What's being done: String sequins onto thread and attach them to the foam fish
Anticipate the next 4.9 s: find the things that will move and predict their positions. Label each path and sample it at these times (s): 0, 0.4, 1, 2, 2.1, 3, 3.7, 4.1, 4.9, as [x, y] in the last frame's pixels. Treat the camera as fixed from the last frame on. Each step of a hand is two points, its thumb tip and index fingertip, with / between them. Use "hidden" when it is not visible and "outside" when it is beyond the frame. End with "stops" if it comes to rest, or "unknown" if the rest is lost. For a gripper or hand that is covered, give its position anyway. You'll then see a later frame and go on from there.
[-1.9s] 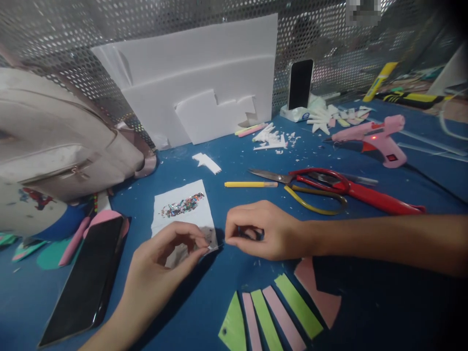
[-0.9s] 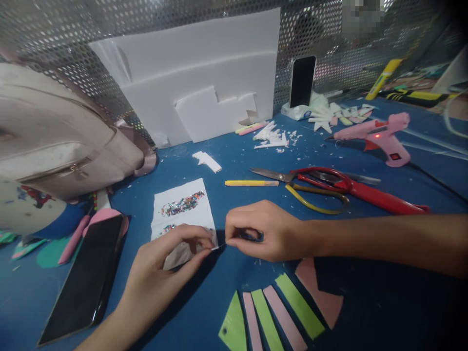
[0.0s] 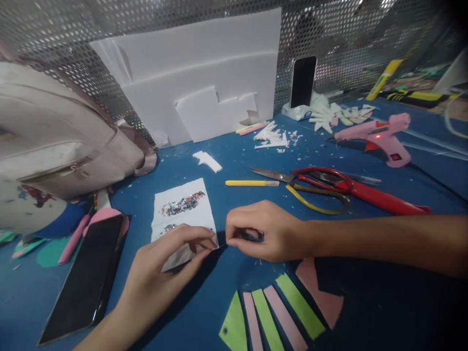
thread strung with sequins: [222, 245] [223, 246] [225, 249] [229, 253] [227, 252] [223, 246] [223, 246] [225, 244] [222, 250]
left hand: [206, 249]/[212, 241] [207, 251]/[213, 243] [209, 253]/[216, 245] [214, 259]/[214, 256] [211, 255]/[211, 252] [164, 250]/[170, 252] [182, 236]/[181, 243] [207, 249]/[206, 254] [209, 250]/[206, 248]

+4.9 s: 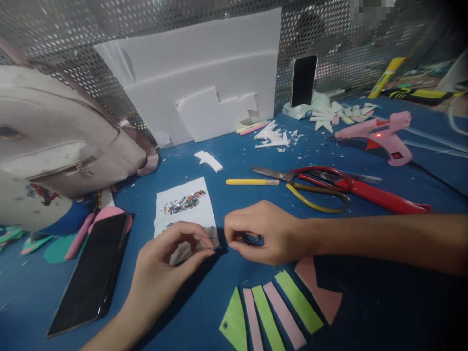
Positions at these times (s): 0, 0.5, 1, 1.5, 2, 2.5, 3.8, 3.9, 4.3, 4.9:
thread strung with sequins: [222, 247] [222, 248] [222, 247] [225, 249] [228, 260] [227, 262] [225, 246] stops
left hand: [210, 247]/[207, 245] [209, 248]/[207, 245] [209, 249]/[210, 244] [213, 253]/[220, 249] [220, 252]/[216, 249] [221, 263]/[221, 261] [189, 239]/[192, 244] [190, 238]/[192, 245] [189, 238]/[187, 244] [210, 247]/[208, 251]
right hand: [240, 244]/[240, 248] [240, 245]/[240, 249] [240, 246]/[238, 250] [238, 250]/[238, 252] [231, 259]/[229, 257] [237, 258]/[235, 261] [235, 244]/[238, 251] [235, 243]/[238, 251] [237, 241]/[238, 247] [237, 243]/[240, 246]

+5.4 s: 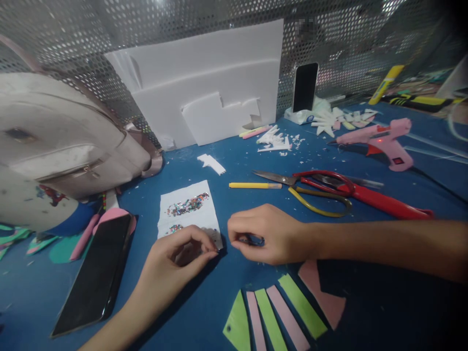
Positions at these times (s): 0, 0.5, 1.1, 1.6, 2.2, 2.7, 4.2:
thread strung with sequins: [226, 248] [225, 248] [226, 250] [228, 256] [229, 247] [230, 228] [304, 295]
left hand: [214, 251]/[212, 256] [212, 250]/[212, 254] [215, 251]/[217, 256] [224, 255]/[222, 257] [220, 247]/[226, 249] [217, 231]/[225, 231] outside/[248, 295]
right hand: [240, 245]/[243, 248] [240, 245]/[243, 248] [241, 249]/[244, 251] [236, 255]/[235, 255] [242, 247]/[239, 249] [237, 237]/[235, 242] [274, 236]/[275, 239]

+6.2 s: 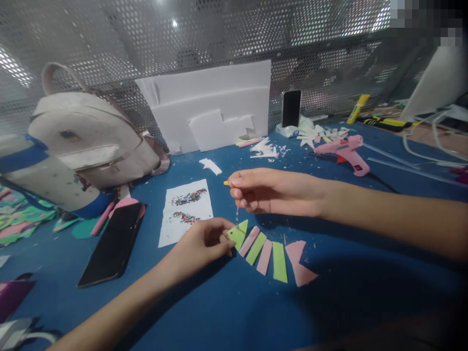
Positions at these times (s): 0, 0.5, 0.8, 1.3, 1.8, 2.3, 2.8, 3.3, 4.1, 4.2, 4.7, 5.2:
thread strung with sequins: [238, 214] [234, 230] [231, 226] [228, 213] [226, 209] [224, 207] [225, 207] [232, 212] [235, 213] stops
left hand: [239, 243]/[239, 237] [238, 244]/[236, 237] [239, 243]/[238, 238] [239, 243]/[240, 235] [235, 232]/[235, 229] [230, 226]/[236, 231] [228, 225]/[231, 225] [228, 226]/[233, 224] [225, 227]/[233, 219] [225, 226]/[233, 219] [228, 231]/[236, 220] [231, 230]/[236, 234]
right hand: [229, 184]/[233, 189] [223, 199]/[231, 206] [223, 197]/[229, 200] [223, 185]/[227, 189] [220, 186]/[222, 190] [219, 186]/[222, 190] [220, 185]/[224, 189] [226, 187]/[231, 190] [228, 189]/[231, 193] stops

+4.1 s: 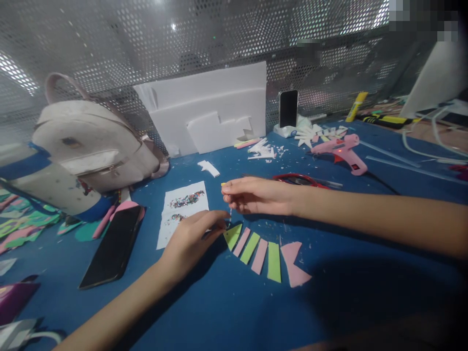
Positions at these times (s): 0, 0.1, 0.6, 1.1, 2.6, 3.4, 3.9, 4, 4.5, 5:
green and pink foam fish: [260, 255] [260, 255] [260, 255] [260, 255] [264, 266] [264, 267] [263, 261] [262, 260] [258, 259] [258, 251]
thread strung with sequins: [230, 214] [230, 214] [233, 215] [233, 216] [240, 255] [240, 263] [242, 240] [242, 238] [228, 231] [230, 231]
left hand: [221, 228]/[228, 221] [221, 228]/[229, 221] [223, 233]/[232, 222] [227, 232]/[231, 235] [228, 247]/[233, 249] [227, 251]/[228, 251] [230, 238]/[231, 241] [230, 236]/[232, 239] [228, 233]/[229, 233] [227, 232]/[226, 227]
right hand: [222, 191]/[225, 195] [222, 192]/[225, 195] [223, 192]/[228, 196] [225, 192]/[229, 196] [237, 222]/[241, 225] [238, 234]/[244, 237] [241, 212]/[246, 218] [236, 219]/[239, 224] [246, 247]/[242, 249] [238, 237]/[239, 242]

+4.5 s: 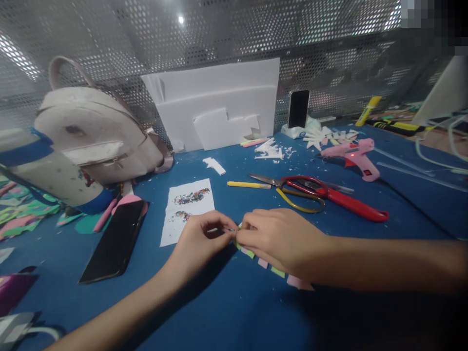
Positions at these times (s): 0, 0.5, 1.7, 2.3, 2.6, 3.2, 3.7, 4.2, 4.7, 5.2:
green and pink foam fish: [266, 262] [266, 253] [266, 258] [268, 256] [269, 251] [267, 256] [264, 258] [261, 257] [258, 255] [258, 253]
thread strung with sequins: [236, 232] [239, 232] [241, 233] [242, 235] [252, 243] [241, 245] [241, 246] [237, 241] [235, 238] [229, 230]
left hand: [236, 234]/[237, 234] [235, 232]/[234, 227] [230, 239]/[238, 231] [233, 235]/[237, 226] [232, 236]/[237, 224] [228, 232]/[234, 224] [229, 230]/[235, 233] [221, 225]/[229, 231] [217, 226]/[227, 232] [219, 222]/[225, 228]
right hand: [255, 250]/[251, 251] [248, 239]/[249, 244] [258, 246]/[257, 251] [254, 244]/[259, 250] [254, 233]/[251, 237] [250, 236]/[248, 240] [247, 237]/[250, 240] [247, 240]/[250, 243] [249, 239]/[250, 240] [248, 233]/[250, 236]

